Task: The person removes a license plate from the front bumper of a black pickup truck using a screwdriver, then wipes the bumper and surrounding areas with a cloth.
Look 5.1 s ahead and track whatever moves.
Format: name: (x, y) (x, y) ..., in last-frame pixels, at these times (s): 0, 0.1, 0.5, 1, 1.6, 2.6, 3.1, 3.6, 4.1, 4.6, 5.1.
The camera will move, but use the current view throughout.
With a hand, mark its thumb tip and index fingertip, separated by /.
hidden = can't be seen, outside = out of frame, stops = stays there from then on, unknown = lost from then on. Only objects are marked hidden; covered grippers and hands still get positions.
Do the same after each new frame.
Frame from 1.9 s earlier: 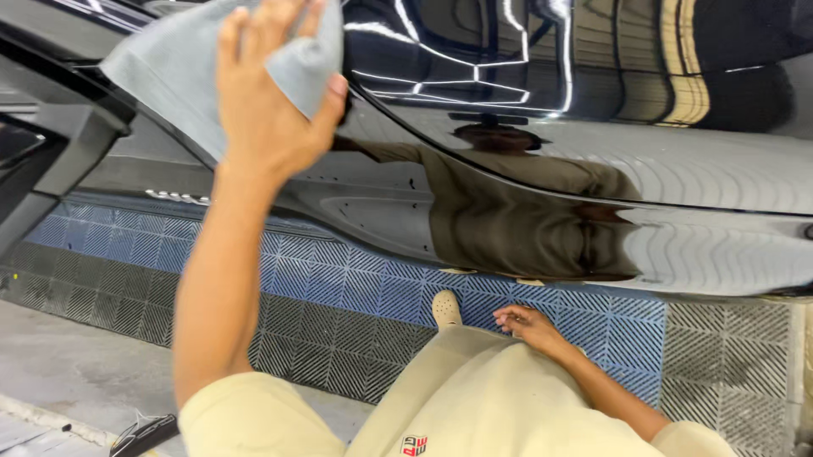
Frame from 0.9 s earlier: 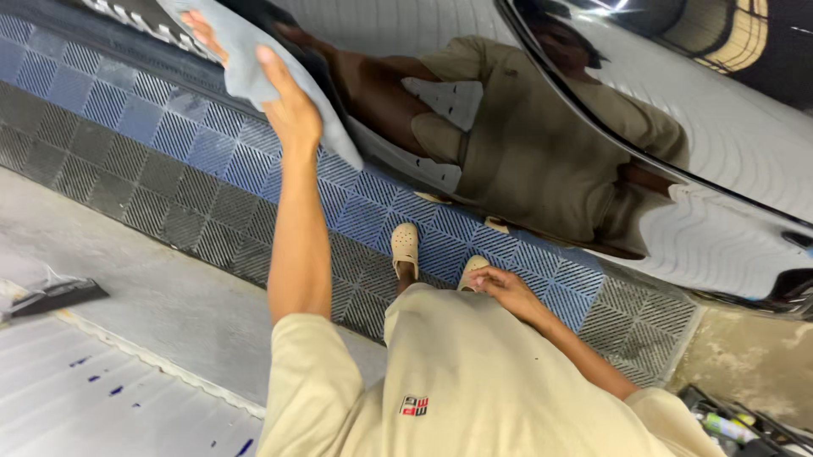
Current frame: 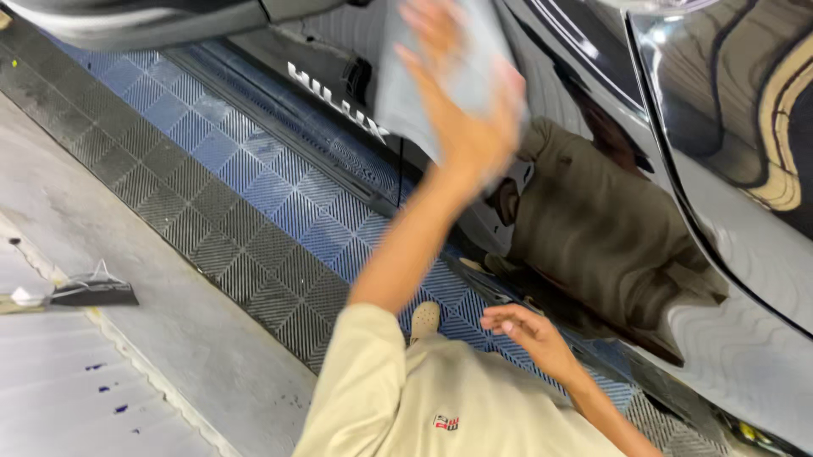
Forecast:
light blue-gray microfiber cloth: (451, 83) (540, 184) (397, 0) (597, 221) (411, 142) (472, 60) (621, 241) (448, 273) (382, 317) (304, 262) (214, 188)
left hand: (513, 77)/(452, 26) (590, 231)/(603, 162) (463, 4)/outside (615, 244)/(671, 200) (457, 157)/(431, 109) (579, 130)/(596, 51) (617, 314)/(690, 283) (449, 284)/(467, 266) (323, 275)/(345, 245) (284, 187)/(286, 190) (183, 180)/(188, 180)
right hand: (503, 325)/(487, 316) (496, 301)/(480, 290) (486, 308)/(476, 296) (421, 340)/(413, 325) (438, 350)/(430, 333) (399, 345)/(394, 327) (402, 337)/(402, 315) (438, 373)/(449, 353) (386, 373)/(394, 327) (299, 315)/(320, 274) (222, 220)/(246, 200)

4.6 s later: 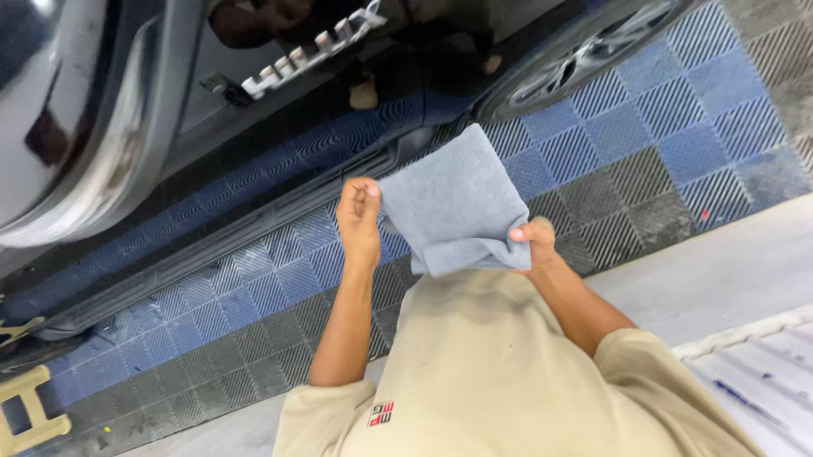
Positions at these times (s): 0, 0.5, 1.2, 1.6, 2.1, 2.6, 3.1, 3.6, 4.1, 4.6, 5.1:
light blue-gray microfiber cloth: (457, 206) (355, 231) (338, 246) (323, 248) (328, 203) (327, 192) (354, 172) (362, 144) (330, 174) (322, 204) (425, 296)
left hand: (374, 187)/(376, 188) (345, 235)/(348, 229) (248, 242)/(243, 245) (178, 261)/(163, 253) (185, 227)/(180, 220) (182, 214)/(180, 209) (217, 189)/(210, 193) (212, 176)/(225, 195) (169, 215)/(173, 217) (171, 254)/(194, 249) (365, 269)/(420, 214)
right hand: (510, 232)/(471, 204) (381, 256)/(372, 226) (422, 219)/(417, 205) (462, 169)/(459, 159) (476, 139)/(465, 122) (479, 134)/(465, 114) (508, 73)/(490, 50) (517, 52)/(514, 19) (490, 106)/(475, 79) (477, 82)/(482, 95) (417, 174)/(417, 169)

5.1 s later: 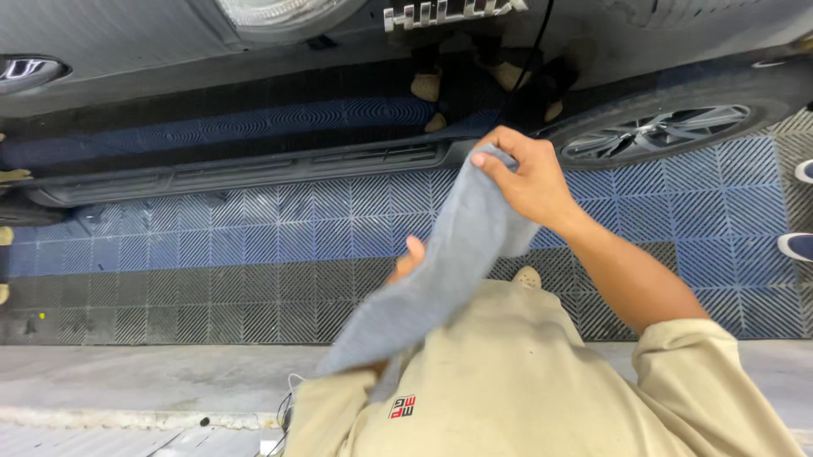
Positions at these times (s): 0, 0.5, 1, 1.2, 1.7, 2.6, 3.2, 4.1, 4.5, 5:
light blue-gray microfiber cloth: (438, 269) (433, 298) (427, 302) (427, 302) (476, 248) (603, 146) (586, 135) (500, 128) (493, 127) (435, 265)
left hand: (397, 219)/(463, 193) (420, 264)/(475, 212) (419, 302)/(464, 225) (413, 280)/(463, 223) (407, 252)/(458, 233) (423, 155)/(418, 158) (430, 163)/(413, 129) (323, 68)/(326, 99) (338, 116)/(331, 110) (278, 177)/(291, 172)
right hand: (476, 155)/(478, 152) (512, 205)/(516, 191) (496, 247)/(499, 244) (559, 177)/(558, 187) (590, 155)/(588, 166) (727, 83)/(741, 89) (732, 54)/(749, 67) (680, 90)/(686, 123) (653, 78)/(661, 82) (579, 220)/(590, 221)

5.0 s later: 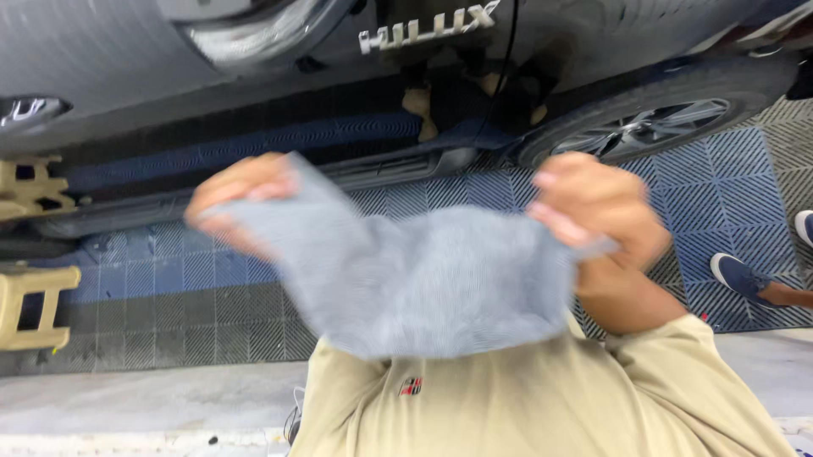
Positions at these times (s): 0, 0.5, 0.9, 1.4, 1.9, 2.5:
light blue-gray microfiber cloth: (419, 277) (459, 263) (479, 219) (442, 194) (443, 269) (450, 132)
left hand: (266, 202)/(279, 196) (474, 220)/(480, 190) (468, 151)/(452, 146) (347, 143)/(356, 162) (396, 269)/(417, 212) (460, 145)/(437, 127)
right hand: (553, 225)/(564, 226) (499, 212)/(498, 194) (480, 227)/(481, 117) (529, 162)/(505, 142) (466, 243)/(438, 253) (600, 195)/(568, 219)

